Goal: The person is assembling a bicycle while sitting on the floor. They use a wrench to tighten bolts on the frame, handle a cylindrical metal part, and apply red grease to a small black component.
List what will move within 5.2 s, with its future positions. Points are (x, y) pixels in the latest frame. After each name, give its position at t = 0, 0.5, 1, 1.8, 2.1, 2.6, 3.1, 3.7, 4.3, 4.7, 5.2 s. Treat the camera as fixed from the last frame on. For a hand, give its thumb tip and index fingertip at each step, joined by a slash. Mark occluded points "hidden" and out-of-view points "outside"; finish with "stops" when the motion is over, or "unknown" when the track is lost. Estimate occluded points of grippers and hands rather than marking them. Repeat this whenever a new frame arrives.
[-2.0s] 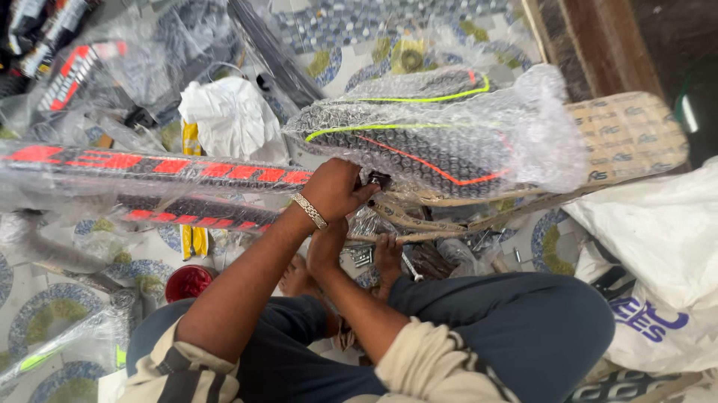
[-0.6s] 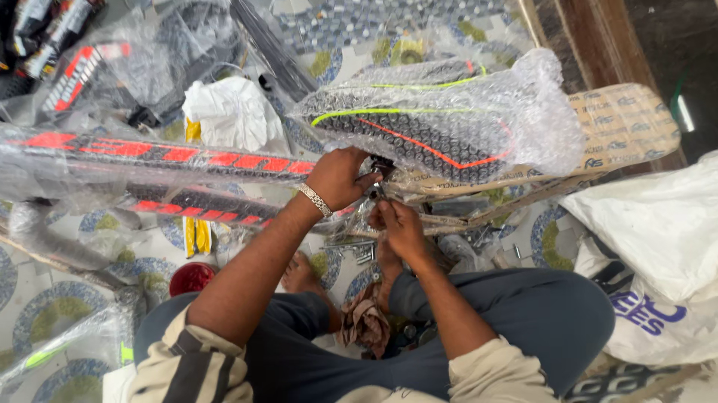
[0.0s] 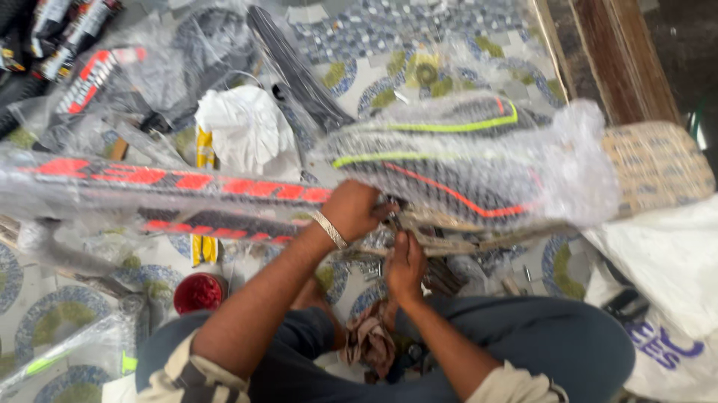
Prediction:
plastic-wrapped bicycle frame with saddle and rack: (311, 197) (309, 189) (308, 180) (311, 187) (314, 189) (315, 196) (309, 185) (309, 180) (313, 186) (316, 196) (305, 186)
left hand: (394, 209)/(370, 209) (389, 205)/(369, 195) (390, 196)/(379, 185) (397, 198)/(380, 185) (397, 202)/(377, 195) (397, 212)/(376, 213) (386, 204)/(376, 191) (389, 204)/(376, 191) (400, 200)/(381, 184) (402, 208)/(374, 208) (391, 203)/(385, 182)
right hand: (403, 236)/(397, 247) (329, 205)/(319, 200) (335, 211)/(329, 206) (412, 231)/(404, 244) (409, 228)/(403, 241) (356, 229)/(347, 238) (333, 217)/(329, 201) (324, 220)/(321, 219) (402, 232)/(397, 244) (384, 232)/(379, 250) (360, 209)/(333, 219)

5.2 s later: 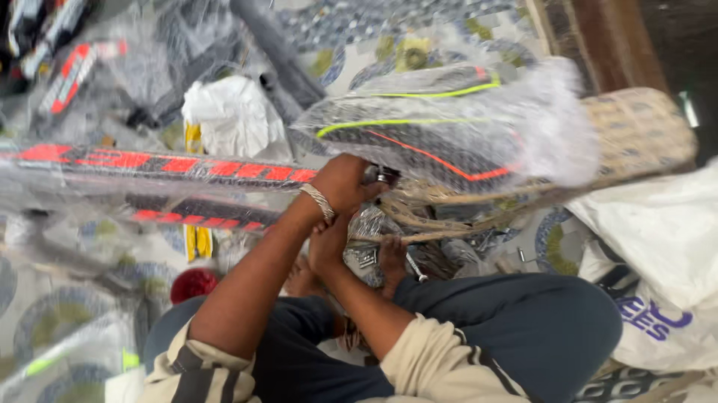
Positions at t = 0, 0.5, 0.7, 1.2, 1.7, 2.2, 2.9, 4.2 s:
plastic-wrapped bicycle frame with saddle and rack: (297, 176) (303, 167) (306, 167) (301, 174) (293, 178) (296, 167) (305, 158) (315, 180)
silver wrench: (384, 208) (387, 200) (398, 196) (384, 202) (377, 226) (369, 250) hidden hidden
left hand: (385, 190)/(378, 169) (384, 185)/(372, 164) (389, 179)/(380, 152) (386, 181)/(367, 173) (376, 193)/(350, 189) (371, 184)/(366, 165) (379, 172)/(379, 139) (57, 157)/(41, 139)
right hand: (354, 197)/(327, 208) (384, 200)/(379, 222) (401, 201)/(406, 225) (390, 209)/(387, 229) (331, 196)/(320, 202) (359, 255)/(371, 259) (530, 126)/(589, 90) (495, 135)/(491, 107)

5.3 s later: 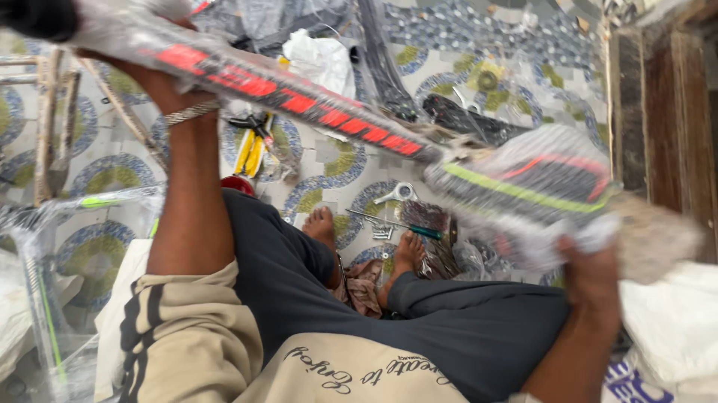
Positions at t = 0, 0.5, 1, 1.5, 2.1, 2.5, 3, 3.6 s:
plastic-wrapped bicycle frame with saddle and rack: (387, 139) (346, 188) (356, 190) (406, 133) (417, 113) (398, 142) (393, 155) (406, 141)
left hand: (91, 50)/(120, 3) (82, 26)/(134, 1) (94, 32)/(159, 14) (148, 15)/(199, 4) (208, 14)/(251, 34) (211, 27)/(251, 43) (229, 67)/(249, 80) (276, 225)/(272, 207)
right hand: (560, 241)/(578, 201) (473, 317)/(474, 279) (405, 127)/(399, 132) (517, 58)/(512, 75) (560, 67)/(590, 69) (498, 110)/(506, 115) (487, 137)/(484, 143) (501, 96)/(499, 112)

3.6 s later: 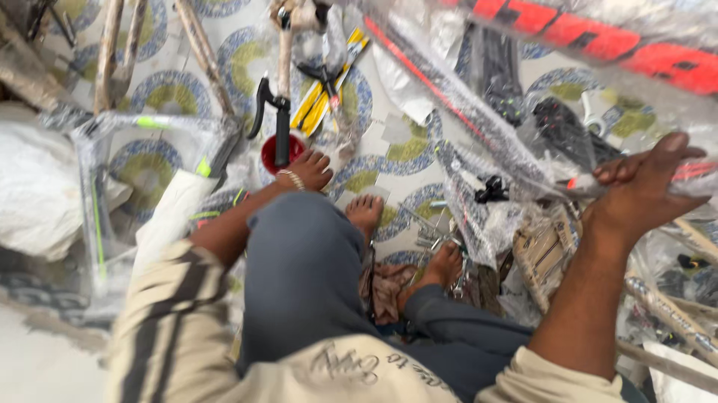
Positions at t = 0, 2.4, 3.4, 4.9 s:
plastic-wrapped bicycle frame with saddle and rack: (505, 151) (521, 197) hidden (634, 245)
scrap of clear plastic wrap: hidden (637, 170) (686, 235) (604, 156)
right hand: (675, 142)/(656, 159) (514, 199)/(539, 195) (712, 289)/(702, 280) (589, 139)/(600, 125)

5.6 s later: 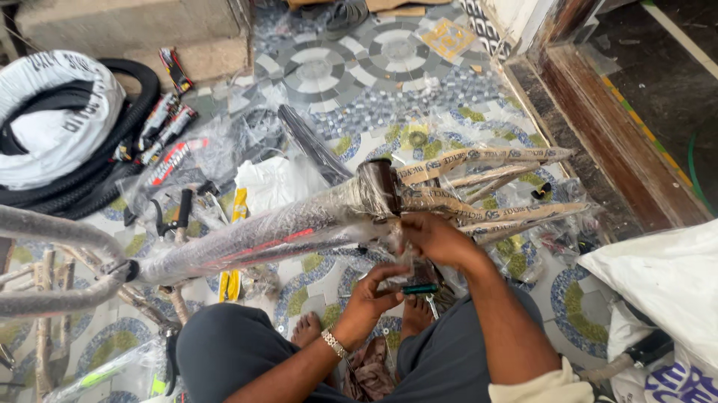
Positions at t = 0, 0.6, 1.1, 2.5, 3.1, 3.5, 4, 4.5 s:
scrap of clear plastic wrap: (393, 237) (376, 278) (362, 311) hidden hidden hidden hidden hidden
black threaded bottom bracket cup: hidden (386, 215) (386, 215) (404, 222) (399, 221) (401, 218) (397, 221) (402, 218)
left hand: (399, 295)/(403, 274) (345, 260)/(344, 241) (364, 221)/(360, 180) (386, 153)/(400, 158) (387, 153)/(392, 164) (382, 153)/(402, 155) (381, 151)/(403, 164) (379, 155)/(399, 162)
right hand: (401, 231)/(397, 238) (413, 207)/(419, 205) (384, 324)/(377, 310) (384, 227)/(413, 217) (379, 224)/(410, 217) (382, 221)/(412, 215) (378, 228)/(398, 217) (381, 220)/(411, 218)

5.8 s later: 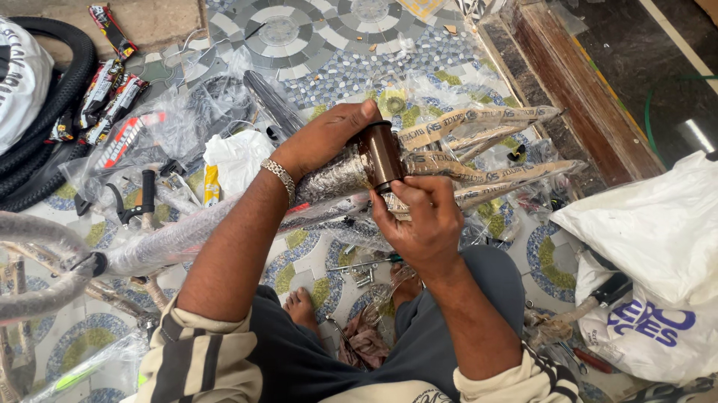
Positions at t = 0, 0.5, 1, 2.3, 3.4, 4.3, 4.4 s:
black threaded bottom bracket cup: (388, 187) (390, 188) (392, 189) (391, 189) (403, 181) (393, 179) (394, 181)
left hand: (375, 111)/(385, 133) (375, 128)/(396, 121) (370, 126)/(397, 107) (372, 124)/(398, 109) (379, 111)/(394, 117) (384, 109)/(388, 115) (385, 108)/(392, 108)
right hand: (374, 196)/(399, 188) (378, 198)/(410, 182) (376, 201)/(410, 186) (377, 195)/(404, 188) (382, 180)/(414, 175) (375, 195)/(396, 178) (375, 191)/(405, 176)

